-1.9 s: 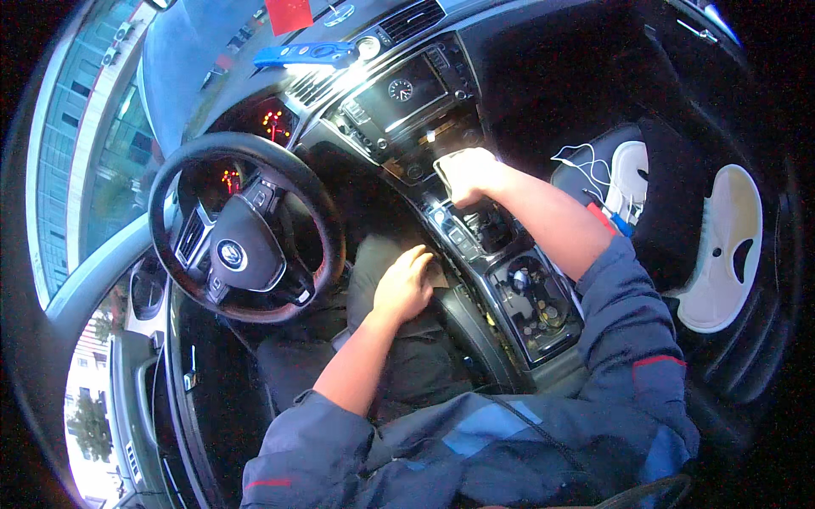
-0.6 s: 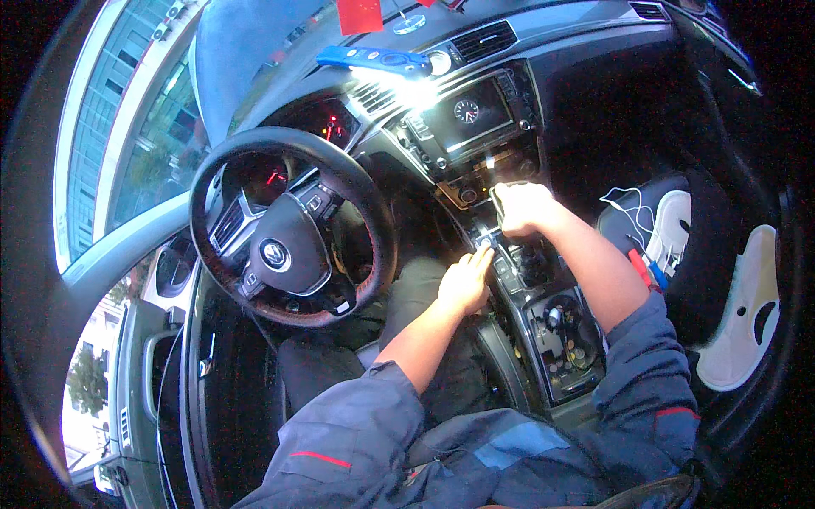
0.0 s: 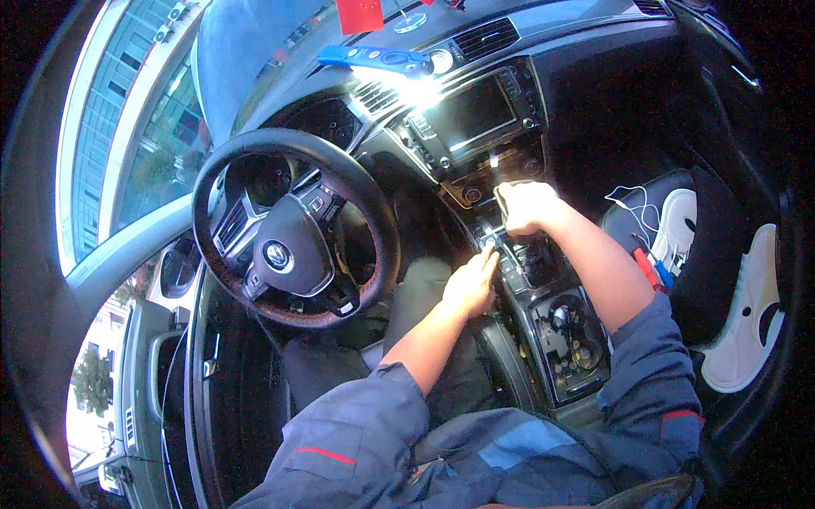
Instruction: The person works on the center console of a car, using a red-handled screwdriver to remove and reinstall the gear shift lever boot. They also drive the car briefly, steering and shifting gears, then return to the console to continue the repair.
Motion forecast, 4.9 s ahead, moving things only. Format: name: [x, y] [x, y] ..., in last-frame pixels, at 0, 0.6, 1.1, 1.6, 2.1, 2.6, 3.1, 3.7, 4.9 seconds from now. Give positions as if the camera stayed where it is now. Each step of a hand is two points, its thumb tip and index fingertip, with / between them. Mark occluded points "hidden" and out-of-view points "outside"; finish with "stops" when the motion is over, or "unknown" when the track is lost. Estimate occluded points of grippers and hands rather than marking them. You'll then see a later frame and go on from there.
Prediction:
gear shift lever with black boot: [507, 209] [507, 209] [507, 208] [507, 209] [508, 205] [506, 205] [527, 222] [546, 259] [547, 261]
left hand: [487, 293]/[494, 253] [491, 290]/[495, 252] [492, 291]/[494, 250] [489, 283]/[491, 246] [437, 352]/[445, 331] [436, 341]/[440, 326] [432, 340]/[438, 327] [462, 359]/[468, 344] [541, 259]/[540, 250]
right hand: [513, 226]/[511, 200] [513, 225]/[511, 201] [512, 225]/[511, 201] [512, 224]/[510, 200] [509, 222]/[510, 200] [499, 214]/[511, 200] [517, 242]/[529, 230] [553, 255]/[564, 242] [550, 274]/[562, 265]

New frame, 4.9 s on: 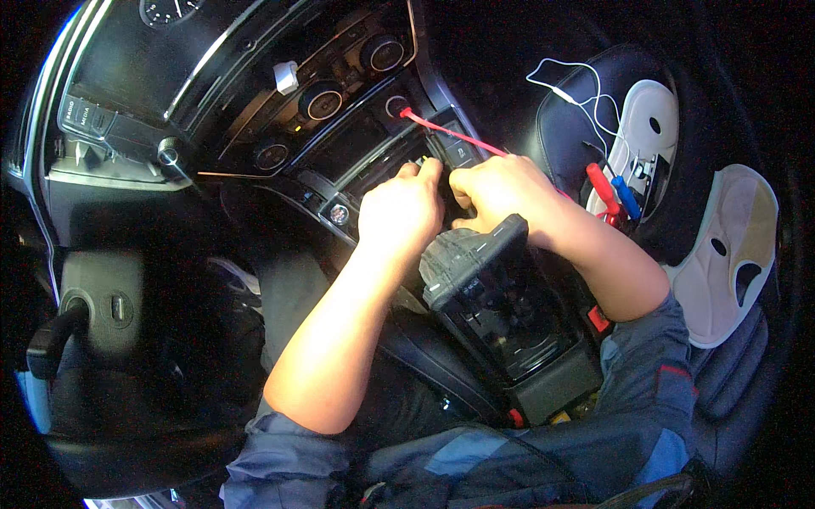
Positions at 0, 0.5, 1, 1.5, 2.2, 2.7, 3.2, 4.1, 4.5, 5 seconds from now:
red-handled screwdriver: [601, 186] [601, 186] [601, 186] [601, 186] [601, 186] [601, 186] [590, 179] [598, 160] [532, 102] [447, 119]
left hand: [431, 192]/[426, 176] [427, 198]/[423, 178] [415, 188]/[413, 177] [425, 189]/[430, 176] [403, 214]/[411, 203] [399, 225]/[411, 214] [372, 185]/[363, 168] [388, 166]/[362, 129] [390, 173]/[360, 127] [389, 171]/[360, 139]
right hand: [458, 228]/[472, 201] [452, 223]/[467, 199] [501, 204]/[506, 190] [487, 215]/[484, 200] [464, 200]/[471, 179] [618, 175]/[617, 147] [597, 196]/[606, 184] [566, 171]/[585, 159] [494, 121]/[517, 99] [427, 135]/[440, 109]

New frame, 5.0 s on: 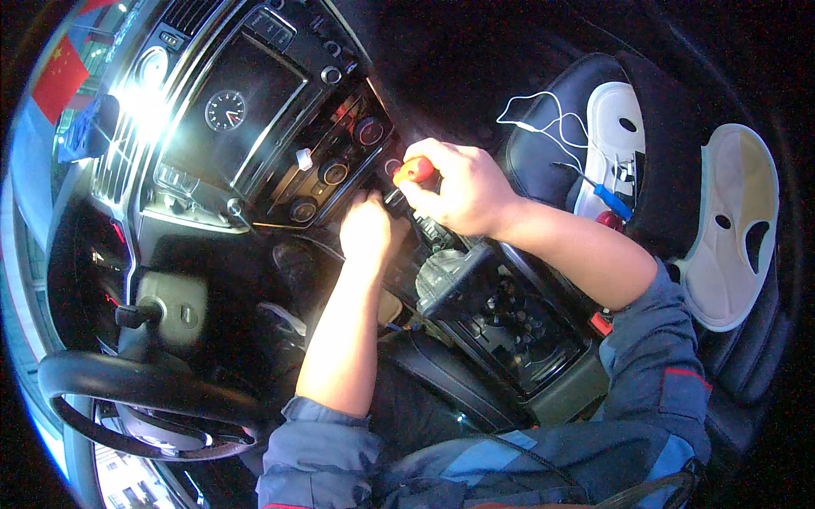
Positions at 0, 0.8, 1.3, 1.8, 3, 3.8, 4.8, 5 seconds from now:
red-handled screwdriver: [415, 172] [430, 166] [421, 177] [425, 148] [434, 201] hidden [420, 142] [456, 158]
left hand: [403, 220]/[378, 197] [399, 217]/[373, 193] [407, 220]/[378, 189] [370, 343]/[356, 318] [330, 404]/[325, 390] [460, 344]/[448, 317] [392, 244]/[379, 222] [401, 214]/[374, 187]
right hand: [406, 186]/[414, 165] [415, 176]/[428, 165] [412, 185]/[422, 169] [406, 147]/[420, 140] [430, 207]/[442, 190] [498, 314]/[496, 292] [359, 115]/[352, 114] [398, 118]/[386, 119]

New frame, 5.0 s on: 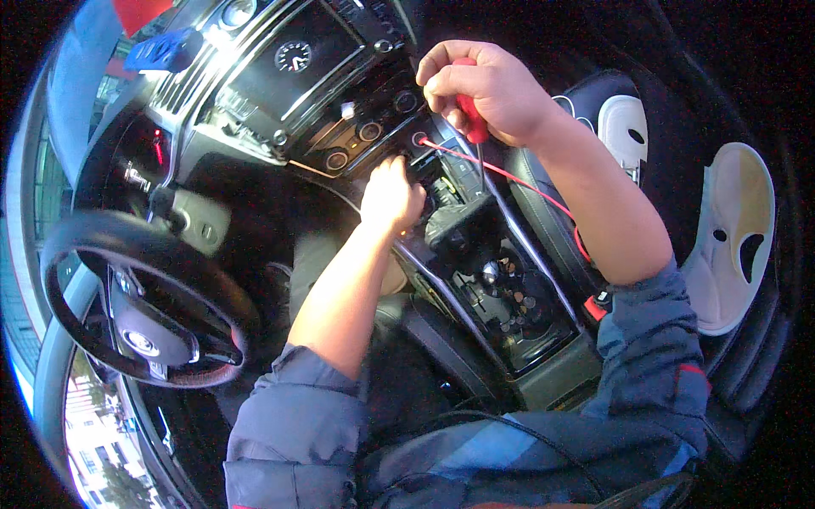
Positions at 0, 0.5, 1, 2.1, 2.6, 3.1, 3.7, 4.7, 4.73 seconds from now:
red-handled screwdriver: [472, 120] [501, 127] [501, 128] [486, 110] [471, 138] [469, 150] [436, 154] [480, 113] [478, 114]
left hand: [418, 187]/[398, 160] [425, 178]/[397, 165] [425, 181]/[402, 168] [398, 182]/[390, 173] [417, 198]/[413, 188] [428, 212]/[423, 196] [396, 179]/[389, 178] [411, 199]/[402, 186] [410, 198]/[401, 185]
right hand: [432, 84]/[422, 85] [467, 99]/[459, 99] [467, 99]/[459, 100] [507, 72]/[483, 91] [480, 93]/[469, 122] [473, 103]/[470, 133] [417, 163]/[428, 148] [461, 90]/[472, 104] [457, 92]/[469, 105]

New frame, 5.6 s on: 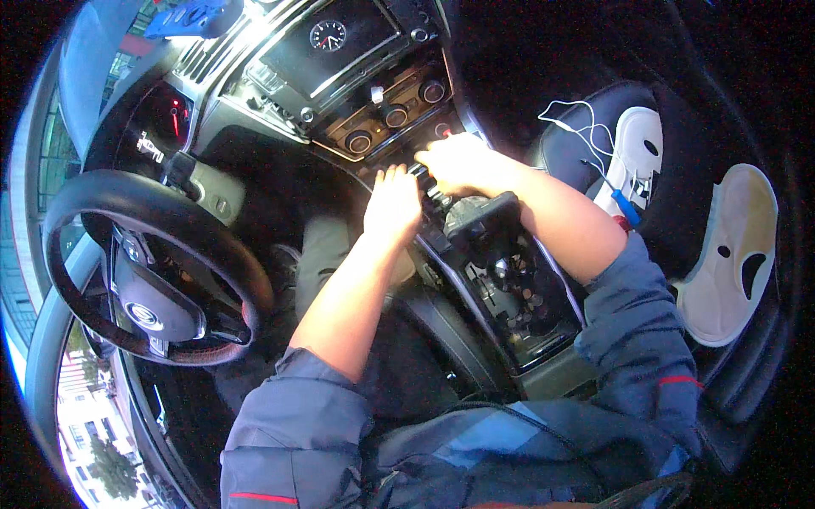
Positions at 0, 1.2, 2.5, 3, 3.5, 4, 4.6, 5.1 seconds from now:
left hand: [417, 194]/[407, 179] [395, 171]/[385, 169] [389, 176]/[362, 187] [381, 175]/[371, 188] [393, 170]/[368, 185] stops
right hand: [439, 184]/[437, 168] [441, 177]/[433, 161] [438, 180]/[438, 167] [437, 183]/[432, 167] [435, 180]/[429, 166] [435, 173]/[436, 165] [434, 174]/[424, 163] [431, 175]/[416, 163]

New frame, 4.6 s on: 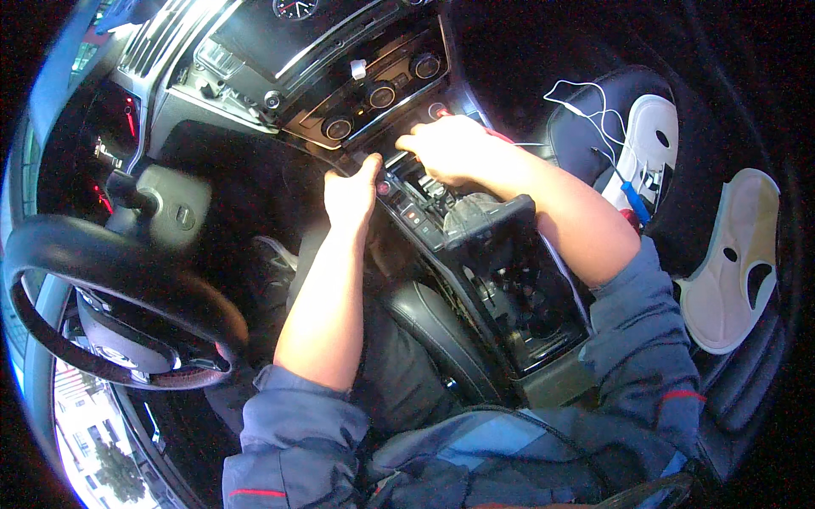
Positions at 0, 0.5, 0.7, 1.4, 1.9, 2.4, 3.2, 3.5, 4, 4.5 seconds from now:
center console trim panel: [476, 251] [474, 250] [476, 251] [475, 251] [473, 247] [449, 239] [449, 237] [456, 246] [482, 253] [482, 253]
right hand: [426, 159]/[414, 146] [423, 160]/[405, 147] [424, 158]/[401, 144] [424, 158]/[418, 146] [421, 159]/[419, 152] [424, 117]/[426, 121] [421, 121]/[423, 124] [434, 116]/[436, 120] [444, 115]/[450, 117] [444, 112]/[451, 116]

